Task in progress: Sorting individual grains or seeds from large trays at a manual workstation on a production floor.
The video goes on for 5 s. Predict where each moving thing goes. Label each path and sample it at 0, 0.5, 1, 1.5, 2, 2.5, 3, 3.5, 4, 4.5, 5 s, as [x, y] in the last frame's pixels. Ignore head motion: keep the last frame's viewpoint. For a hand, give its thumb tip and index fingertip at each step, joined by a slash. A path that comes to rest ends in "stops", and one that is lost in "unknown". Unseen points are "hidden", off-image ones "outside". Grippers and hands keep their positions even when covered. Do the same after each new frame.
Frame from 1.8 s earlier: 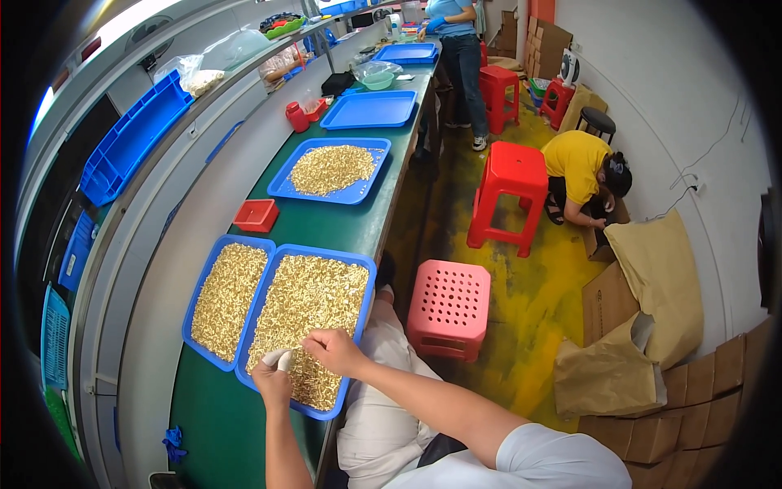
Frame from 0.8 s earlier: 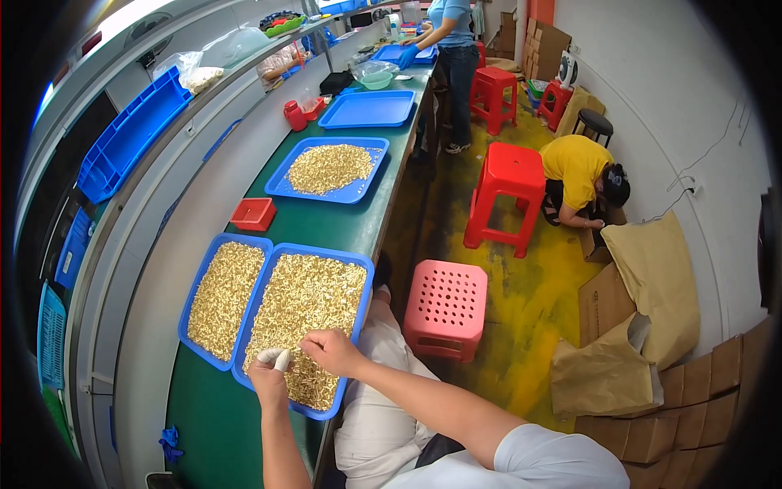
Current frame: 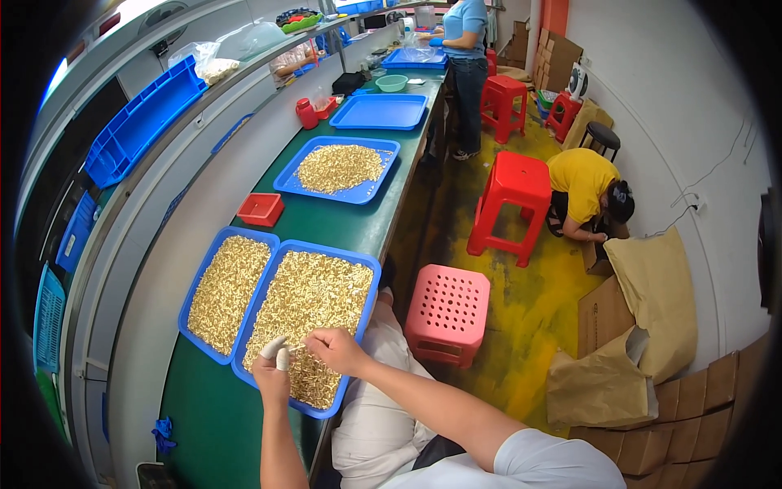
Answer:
thin metal needle: [298, 346] [306, 353] [310, 354] [319, 296] [234, 265] [313, 332] [306, 346] [303, 345] [296, 346] stops
left hand: [290, 348]/[288, 343] [304, 358]/[304, 350] [309, 360]/[307, 353] [308, 366]/[303, 359] [317, 366]/[313, 358] [317, 371]/[305, 360] [311, 358]/[306, 355] [310, 365]/[303, 360] [287, 354]/[285, 349] [283, 355]/[280, 347] [290, 357]/[286, 351]
right hand: [305, 338]/[313, 349] [305, 349]/[314, 363] [310, 352]/[317, 366] [320, 292]/[328, 316] [233, 265]/[252, 274] [312, 328]/[318, 338] [310, 339]/[316, 344] [307, 339]/[314, 344] stops

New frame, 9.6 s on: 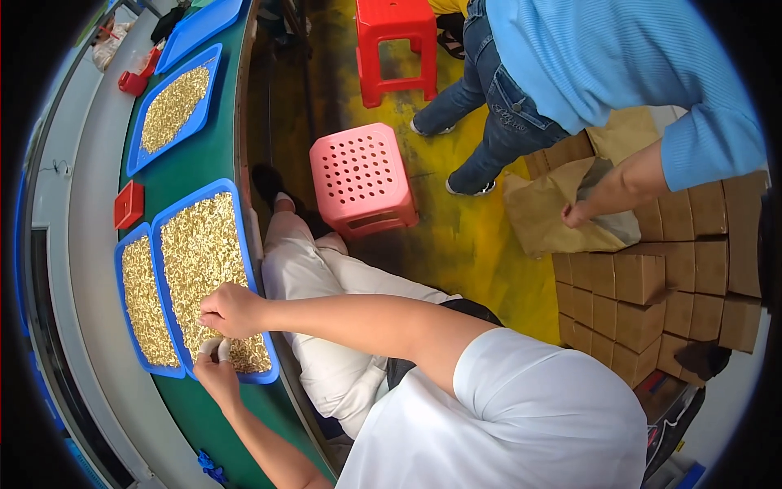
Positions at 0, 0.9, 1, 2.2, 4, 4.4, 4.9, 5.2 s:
left hand: [224, 344]/[221, 343] [198, 339]/[197, 336] [198, 338]/[198, 335] [210, 327]/[204, 319] [217, 332]/[212, 330] [249, 328]/[230, 310] [221, 332]/[216, 327] [202, 337]/[200, 329]
right hand: [202, 321]/[218, 320] [203, 321]/[215, 321] [203, 321]/[215, 321] [214, 316]/[216, 314] [196, 309]/[206, 312] [209, 307]/[214, 305] [207, 318]/[212, 317] [206, 321]/[211, 319]

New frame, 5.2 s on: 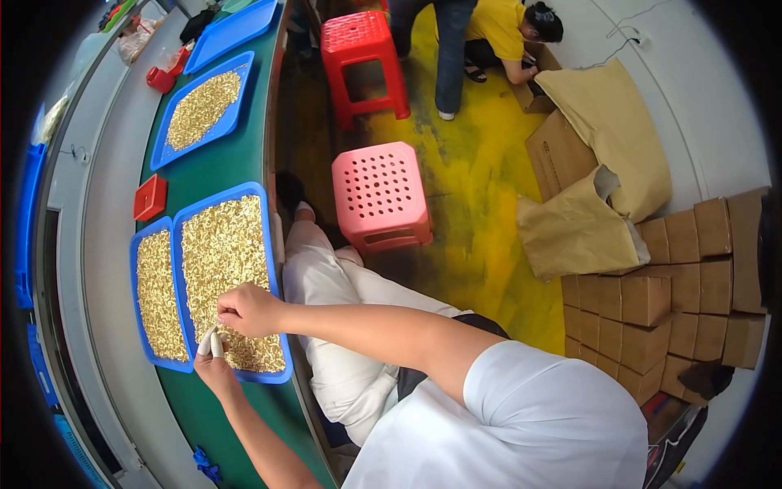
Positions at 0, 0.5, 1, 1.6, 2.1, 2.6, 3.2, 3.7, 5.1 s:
left hand: [215, 334]/[213, 326] [203, 339]/[201, 330] [205, 335]/[200, 327] [207, 333]/[205, 326] [213, 325]/[219, 323] [247, 337]/[239, 331] [225, 331]/[222, 329] [204, 335]/[208, 328] [202, 334]/[209, 326]

